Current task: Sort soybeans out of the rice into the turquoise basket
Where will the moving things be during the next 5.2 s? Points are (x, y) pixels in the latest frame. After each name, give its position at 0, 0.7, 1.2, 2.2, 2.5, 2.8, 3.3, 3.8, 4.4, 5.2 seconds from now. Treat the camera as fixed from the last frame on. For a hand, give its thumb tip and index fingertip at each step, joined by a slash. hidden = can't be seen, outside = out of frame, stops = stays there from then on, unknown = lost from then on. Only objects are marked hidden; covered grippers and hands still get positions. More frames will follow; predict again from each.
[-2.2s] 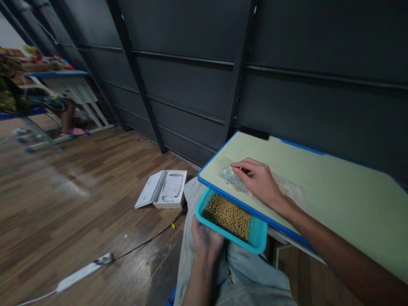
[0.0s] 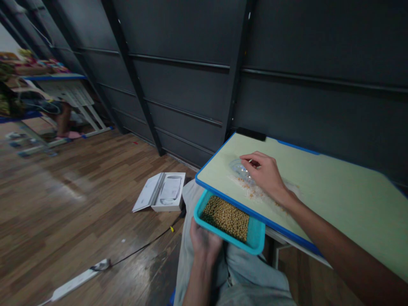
clear plastic protractor: (242, 172) (237, 177) (232, 180) (228, 183) (234, 178) (237, 175) (235, 177) (230, 180) (225, 185) (225, 187)
right hand: (246, 161)/(240, 160) (238, 167)/(232, 166) (234, 170)/(227, 170) (230, 175)/(223, 175) (235, 171)/(230, 169) (239, 166)/(234, 165) (236, 168)/(230, 167) (232, 172)/(225, 171) (228, 176)/(221, 175) (227, 178)/(219, 177)

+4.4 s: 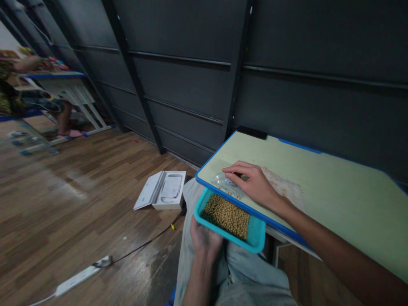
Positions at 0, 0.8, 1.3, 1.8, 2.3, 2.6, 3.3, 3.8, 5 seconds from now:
clear plastic protractor: (226, 184) (225, 185) (225, 185) (239, 171) (254, 177) (254, 180) (248, 187) (250, 184) (244, 191)
right hand: (228, 175)/(221, 174) (227, 176)/(220, 176) (227, 177)/(221, 175) (241, 163)/(235, 161) (258, 170)/(251, 168) (257, 174)/(248, 170) (251, 181)/(243, 177) (253, 178)/(245, 175) (247, 184)/(239, 181)

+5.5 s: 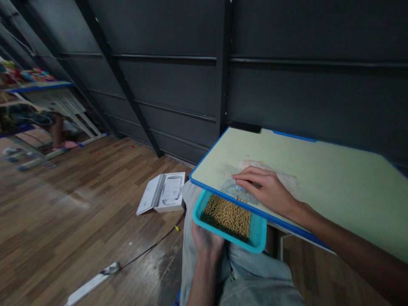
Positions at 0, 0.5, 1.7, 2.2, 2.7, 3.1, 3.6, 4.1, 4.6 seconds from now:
turquoise basket of soybeans: (229, 221) (230, 221) (242, 228) (243, 231) stops
clear plastic protractor: (237, 190) (237, 190) (281, 161) (275, 171) (271, 176) (269, 177) (269, 177) (267, 182) (265, 187)
left hand: (203, 208)/(212, 197) (203, 208)/(213, 197) (218, 214)/(222, 204) (218, 214)/(224, 206) stops
right hand: (240, 183)/(232, 179) (239, 183)/(232, 180) (287, 158)/(279, 153) (280, 166)/(270, 162) (276, 174)/(265, 167) (276, 176)/(265, 170) (276, 176)/(266, 170) (272, 178)/(263, 173) (269, 181)/(260, 177)

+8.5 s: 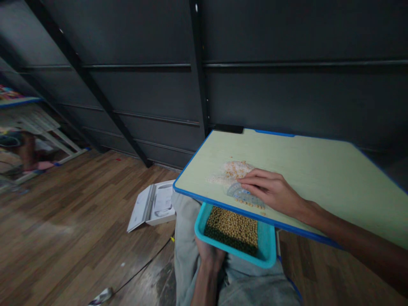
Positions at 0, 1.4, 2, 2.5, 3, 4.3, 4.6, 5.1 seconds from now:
clear plastic protractor: (243, 192) (246, 194) (246, 201) (250, 184) (248, 186) (244, 198) (244, 200) (245, 194)
right hand: (246, 188)/(238, 184) (249, 189)/(240, 188) (249, 193)/(240, 193) (255, 178)/(244, 176) (252, 180)/(242, 178) (247, 192)/(237, 190) (247, 193)/(236, 191) (249, 189)/(239, 187)

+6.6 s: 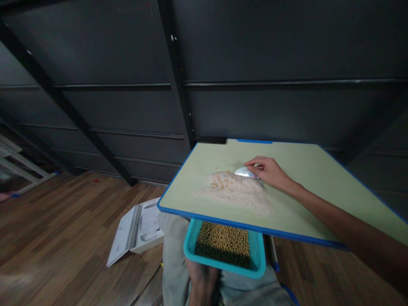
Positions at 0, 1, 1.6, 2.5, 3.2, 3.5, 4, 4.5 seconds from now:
clear plastic protractor: (246, 173) (234, 185) (235, 184) (232, 206) (234, 194) (236, 185) (231, 194) (227, 196)
right hand: (248, 168)/(244, 167) (239, 181)/(229, 177) (240, 180)/(231, 176) (235, 201)/(228, 202) (238, 188)/(229, 188) (239, 180)/(231, 178) (234, 189)/(226, 186) (231, 192)/(222, 189)

